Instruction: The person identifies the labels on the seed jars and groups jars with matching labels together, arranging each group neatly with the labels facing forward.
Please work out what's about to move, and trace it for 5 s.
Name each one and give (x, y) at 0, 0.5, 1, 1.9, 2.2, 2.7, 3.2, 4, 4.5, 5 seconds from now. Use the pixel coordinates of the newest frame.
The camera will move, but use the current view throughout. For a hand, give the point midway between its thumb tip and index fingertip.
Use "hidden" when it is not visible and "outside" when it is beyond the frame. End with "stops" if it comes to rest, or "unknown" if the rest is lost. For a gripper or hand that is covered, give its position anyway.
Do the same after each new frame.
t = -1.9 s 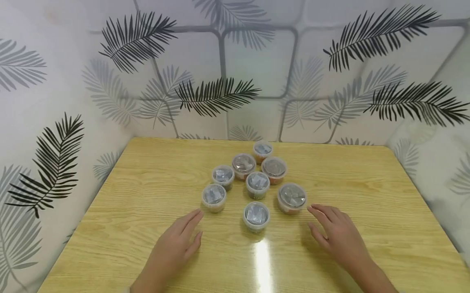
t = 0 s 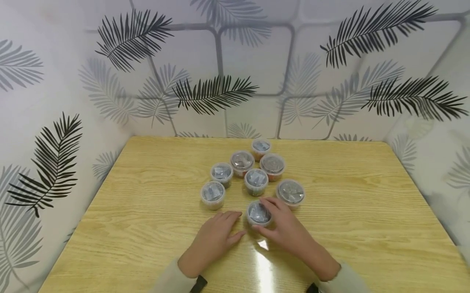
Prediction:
small seed jar with teal label: (259, 216) (257, 218) (254, 218) (252, 222) (253, 224) (254, 225) (252, 225) (256, 228) (251, 222) (253, 221)

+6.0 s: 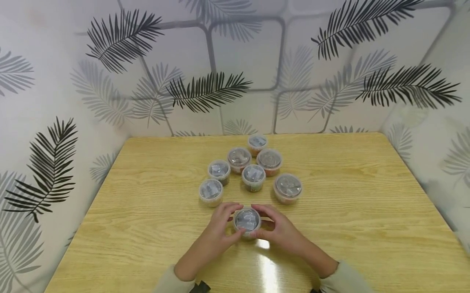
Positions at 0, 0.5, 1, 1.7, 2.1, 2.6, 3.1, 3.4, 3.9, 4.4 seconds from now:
small seed jar with teal label: (247, 223) (244, 222) (242, 222) (228, 226) (210, 225) (186, 216) (168, 199) (159, 192) (140, 188) (132, 189)
wide seed jar with red-orange label: (287, 189) (287, 189) (287, 189) (287, 189) (286, 189) (289, 188) (298, 189) (301, 188) (309, 188) (312, 189)
left hand: (244, 213) (248, 212) (246, 212) (234, 215) (217, 214) (194, 204) (176, 189) (168, 183) (151, 179) (144, 179)
right hand: (251, 214) (249, 214) (247, 214) (285, 175) (280, 178) (281, 178) (289, 179) (293, 178) (300, 178) (303, 178)

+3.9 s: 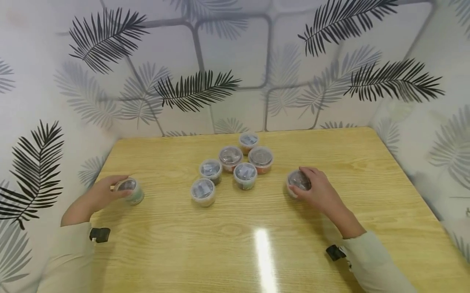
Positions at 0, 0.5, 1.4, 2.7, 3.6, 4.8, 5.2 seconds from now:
small seed jar with teal label: (130, 190) (122, 192) (121, 191) stops
wide seed jar with red-orange label: (299, 184) (302, 185) (301, 184) (267, 205) (247, 215) (249, 222) (245, 219)
left hand: (141, 180) (134, 180) (133, 180) (222, 213) (240, 215) stops
right hand: (291, 175) (293, 174) (294, 175) (270, 192) (255, 199) (259, 209) (255, 205)

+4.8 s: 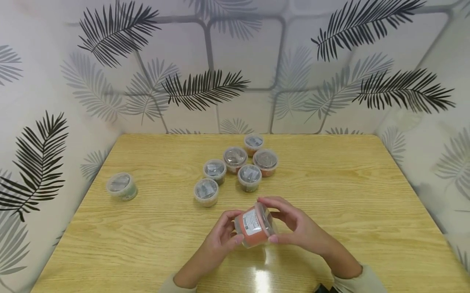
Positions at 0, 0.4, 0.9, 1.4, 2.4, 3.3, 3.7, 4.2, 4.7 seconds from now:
wide seed jar with red-orange label: (254, 225) (250, 223) (248, 223) (248, 223) (250, 224) (274, 218) (303, 204) (324, 192) (352, 186)
left hand: (244, 218) (242, 217) (240, 215) (237, 212) (242, 217) (237, 211) (212, 192) (213, 186) (212, 186)
right hand: (265, 212) (261, 209) (260, 208) (259, 209) (260, 206) (275, 203) (295, 193) (313, 185) (338, 179)

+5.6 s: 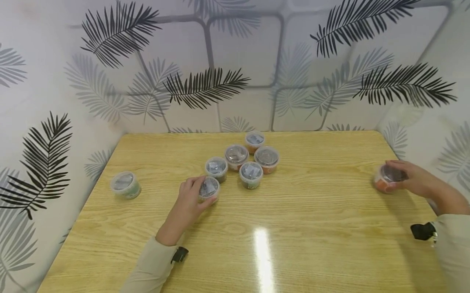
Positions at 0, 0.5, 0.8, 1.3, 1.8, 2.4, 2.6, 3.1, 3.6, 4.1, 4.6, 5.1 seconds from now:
small seed jar with yellow label: (209, 190) (209, 189) (208, 189) (212, 193) (225, 205) (241, 217) (242, 219) (248, 224) (251, 216) (247, 206) (249, 209) (251, 212)
left hand: (214, 184) (214, 184) (214, 184) (217, 187) (230, 198) (244, 209) (245, 210) (248, 209) (244, 204) (240, 208) (242, 212) (244, 214)
right hand: (375, 171) (376, 171) (376, 170) (344, 172) (285, 198) (252, 210) (248, 211) (251, 210) (255, 203) (257, 193) (259, 196) (259, 197)

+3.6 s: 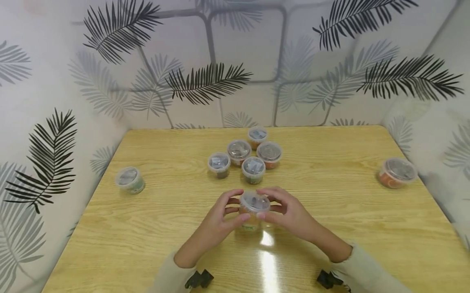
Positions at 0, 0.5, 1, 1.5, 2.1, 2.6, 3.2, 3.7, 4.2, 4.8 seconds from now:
small seed jar with yellow label: (253, 211) (249, 201) (250, 204) (253, 207) (251, 209) (249, 207) (251, 208) (253, 210) (248, 212) (244, 209)
left hand: (246, 199) (242, 203) (244, 207) (247, 209) (245, 208) (245, 209) (246, 209) (248, 209) (247, 206) (245, 204)
right hand: (257, 198) (259, 188) (261, 191) (261, 192) (261, 195) (260, 194) (260, 196) (256, 201) (249, 203) (245, 201)

